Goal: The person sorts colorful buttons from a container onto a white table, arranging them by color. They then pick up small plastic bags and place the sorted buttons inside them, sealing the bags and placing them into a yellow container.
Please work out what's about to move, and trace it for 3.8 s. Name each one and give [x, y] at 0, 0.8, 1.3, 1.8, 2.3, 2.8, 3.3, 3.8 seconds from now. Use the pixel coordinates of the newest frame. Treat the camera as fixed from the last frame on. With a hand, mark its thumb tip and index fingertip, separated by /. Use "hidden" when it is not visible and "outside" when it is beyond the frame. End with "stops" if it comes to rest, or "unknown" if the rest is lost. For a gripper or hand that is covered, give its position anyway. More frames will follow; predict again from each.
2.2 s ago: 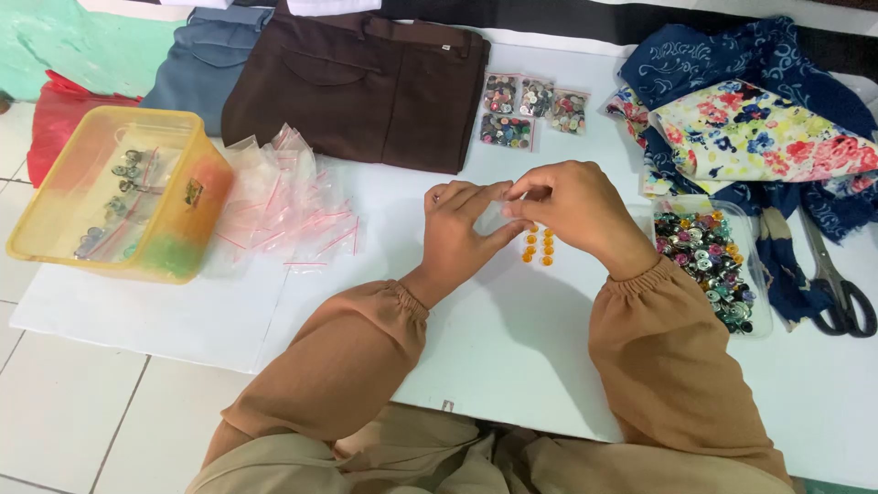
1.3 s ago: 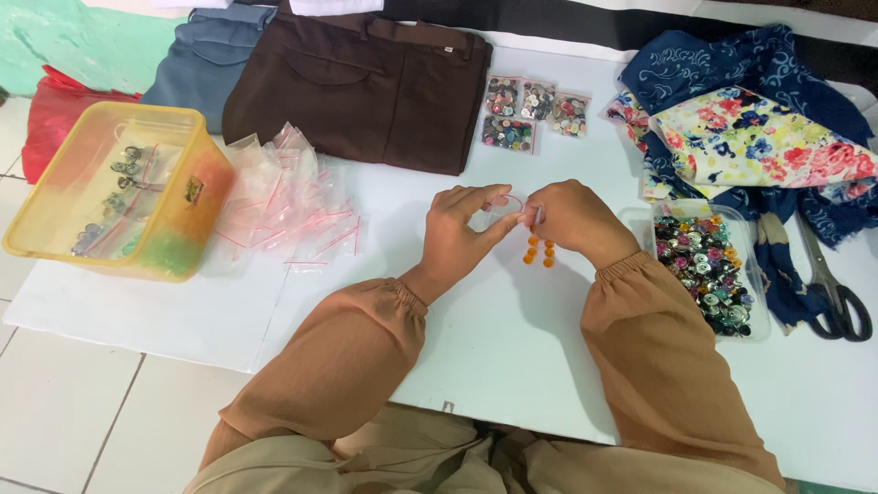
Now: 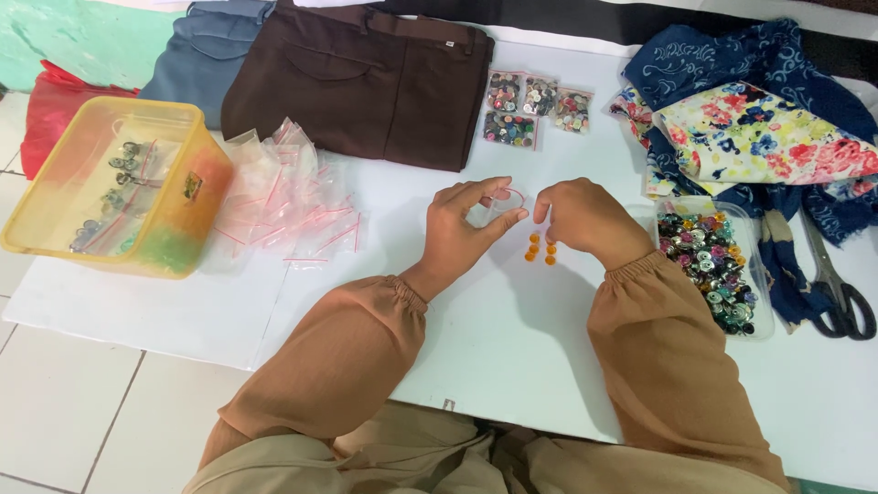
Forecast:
pair of orange buttons: [542, 239] [546, 204] hidden hidden hidden hidden hidden hidden
pair of orange buttons: [531, 252] [531, 252] [531, 252] [528, 256] [539, 202] hidden hidden hidden
pair of orange buttons: [550, 254] [550, 254] [550, 254] [550, 254] [550, 254] [550, 254] [551, 255] [551, 199]
right hand: [553, 233]/[542, 225] [553, 208]/[543, 203] [528, 192]/[521, 179] [537, 262]/[523, 253] [549, 206]/[542, 194] [527, 197]/[524, 176] [556, 267]/[548, 250] [558, 204]/[551, 195]

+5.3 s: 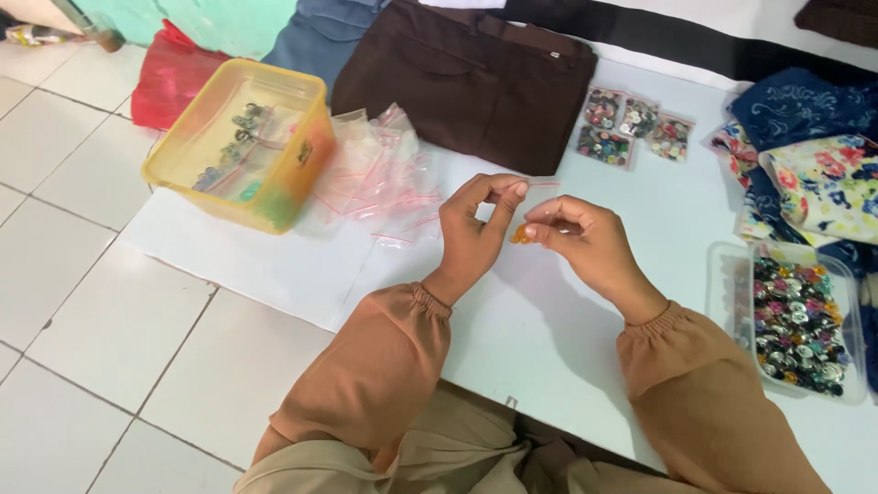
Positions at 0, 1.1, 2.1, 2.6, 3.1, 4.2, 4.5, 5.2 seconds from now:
small clear zip bag: [530, 210] [268, 159] hidden hidden hidden hidden hidden hidden
left hand: [524, 186]/[525, 184] [242, 153]/[235, 136] [558, 201]/[568, 176] [745, 292]/[762, 297] [755, 298]/[771, 300] [806, 292]/[823, 284] [806, 290]/[824, 284] [842, 293]/[852, 282]
right hand: [525, 232]/[526, 221] [287, 152]/[278, 165] [556, 278]/[551, 273] [830, 311]/[822, 298] [798, 328]/[804, 303] [818, 314]/[825, 302] [809, 313]/[811, 303] [854, 298]/[845, 291]

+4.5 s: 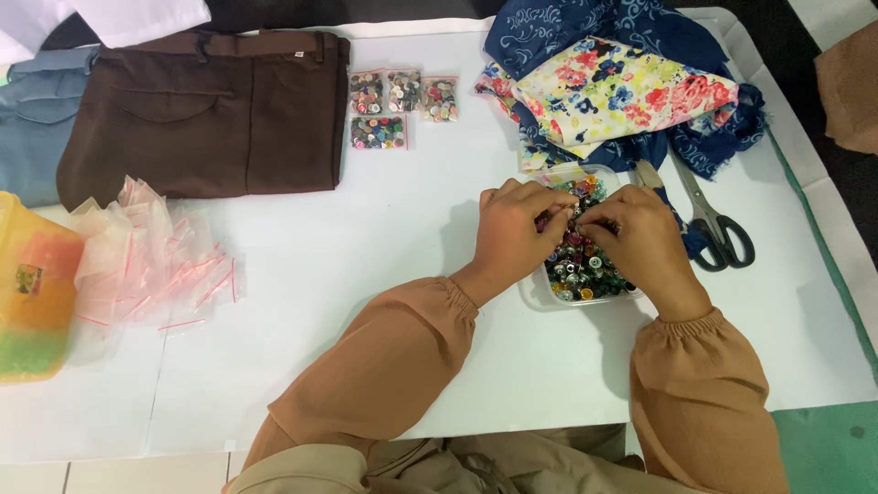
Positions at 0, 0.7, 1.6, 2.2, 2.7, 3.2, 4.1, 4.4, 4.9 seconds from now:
silver button: hidden hidden [554, 199] [441, 223] [424, 208] [436, 206] [450, 204] stops
silver button: hidden hidden [564, 211] [467, 227] [441, 207] [457, 205] [467, 204] stops
left hand: [564, 212]/[572, 202] [578, 210]/[579, 197] [551, 204]/[556, 192] [434, 226]/[442, 221] [421, 218]/[429, 204] [433, 209]/[438, 193] [543, 218]/[543, 215] [550, 216]/[551, 207] [557, 207]/[553, 196]
right hand: [587, 225]/[583, 217] [596, 206]/[593, 200] [566, 211]/[562, 207] [464, 238]/[459, 224] [445, 216]/[439, 206] [465, 210]/[453, 201] [559, 213]/[557, 202] [566, 208]/[566, 199] [570, 207]/[571, 205]

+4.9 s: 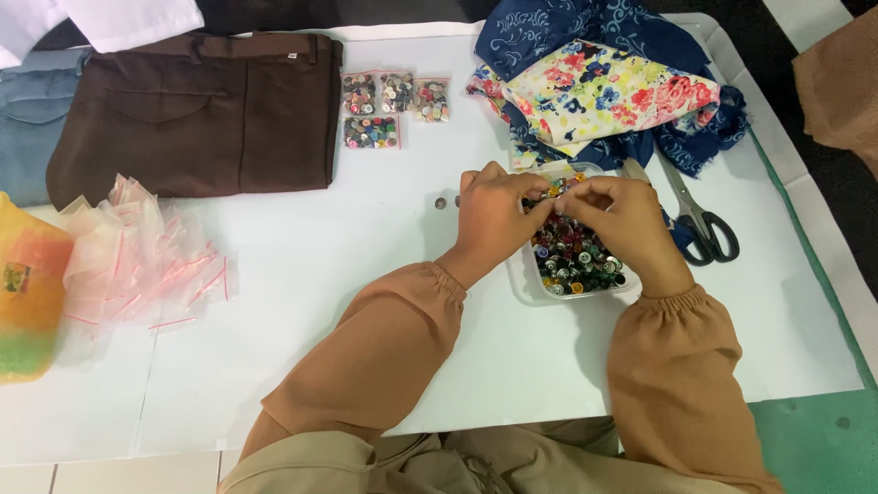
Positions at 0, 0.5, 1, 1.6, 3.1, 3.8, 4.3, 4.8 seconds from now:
silver button: [551, 193] [522, 201] [429, 207] [438, 212] stops
silver button: hidden [548, 231] [468, 208] [454, 213] stops
silver button: hidden hidden hidden hidden hidden hidden [562, 188] [445, 206]
silver button: hidden hidden hidden hidden hidden hidden [582, 182] [518, 193]
left hand: [547, 202]/[543, 190] [515, 208]/[521, 200] [425, 214]/[426, 204] [430, 221]/[435, 209] [552, 201]/[555, 198] [559, 186]/[557, 181] [555, 192]/[557, 184] [440, 211]/[445, 205]
right hand: [559, 201]/[560, 199] [551, 232]/[554, 223] [478, 210]/[477, 207] [464, 214]/[465, 214] [582, 190]/[580, 185] [588, 187]/[587, 184] [590, 184]/[587, 182] [527, 187]/[527, 188]

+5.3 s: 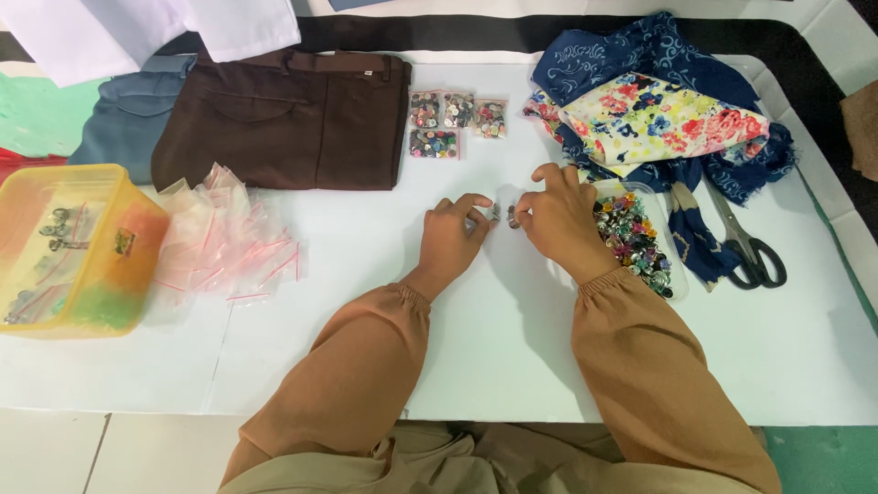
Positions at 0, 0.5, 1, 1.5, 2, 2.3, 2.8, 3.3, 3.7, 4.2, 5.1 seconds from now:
silver button: hidden hidden hidden hidden hidden hidden [610, 213] [583, 212] [495, 222] [485, 227] [497, 234]
silver button: hidden hidden hidden hidden hidden hidden [628, 200] [603, 206] [513, 224] [515, 230] [516, 235]
left hand: [485, 225]/[488, 210] [526, 241]/[537, 226] [593, 229]/[600, 222] [594, 230]/[599, 225] [605, 227]/[604, 218] [605, 220]/[608, 212] [602, 217]/[607, 209] [574, 218]/[580, 210] [491, 226]/[495, 220] [482, 232]/[485, 226] [483, 239]/[487, 221]
right hand: [524, 217]/[525, 221] [623, 191]/[621, 187] [622, 241]/[613, 224] [620, 236]/[620, 224] [637, 217]/[631, 206] [620, 212]/[621, 208] [635, 204]/[638, 201] [604, 212]/[613, 189] [528, 226]/[520, 222] [524, 232]/[516, 224] [570, 207]/[561, 199]

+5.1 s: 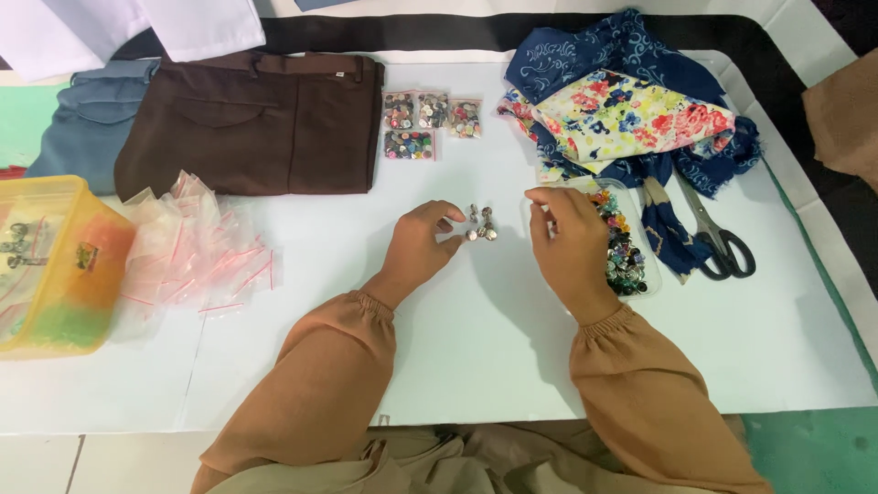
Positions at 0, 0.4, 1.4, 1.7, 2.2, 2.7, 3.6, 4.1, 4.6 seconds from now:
small clear zip bag: hidden hidden hidden hidden [155, 294] [325, 222] [407, 218] [404, 210] [414, 226]
left hand: [458, 239]/[460, 221] [340, 230]/[341, 213] [154, 292]/[133, 269] [155, 289]/[154, 281] [154, 278]/[148, 273] [317, 249]/[287, 202] [425, 214]/[422, 205] [417, 209]/[401, 214] [414, 220]/[404, 228]
right hand: [540, 204]/[529, 197] [417, 274]/[406, 271] [189, 285]/[157, 266] [204, 281]/[181, 267] [186, 281]/[178, 225] [347, 212]/[345, 194] [428, 209]/[421, 198] [422, 203]/[422, 185] [422, 222]/[417, 220]

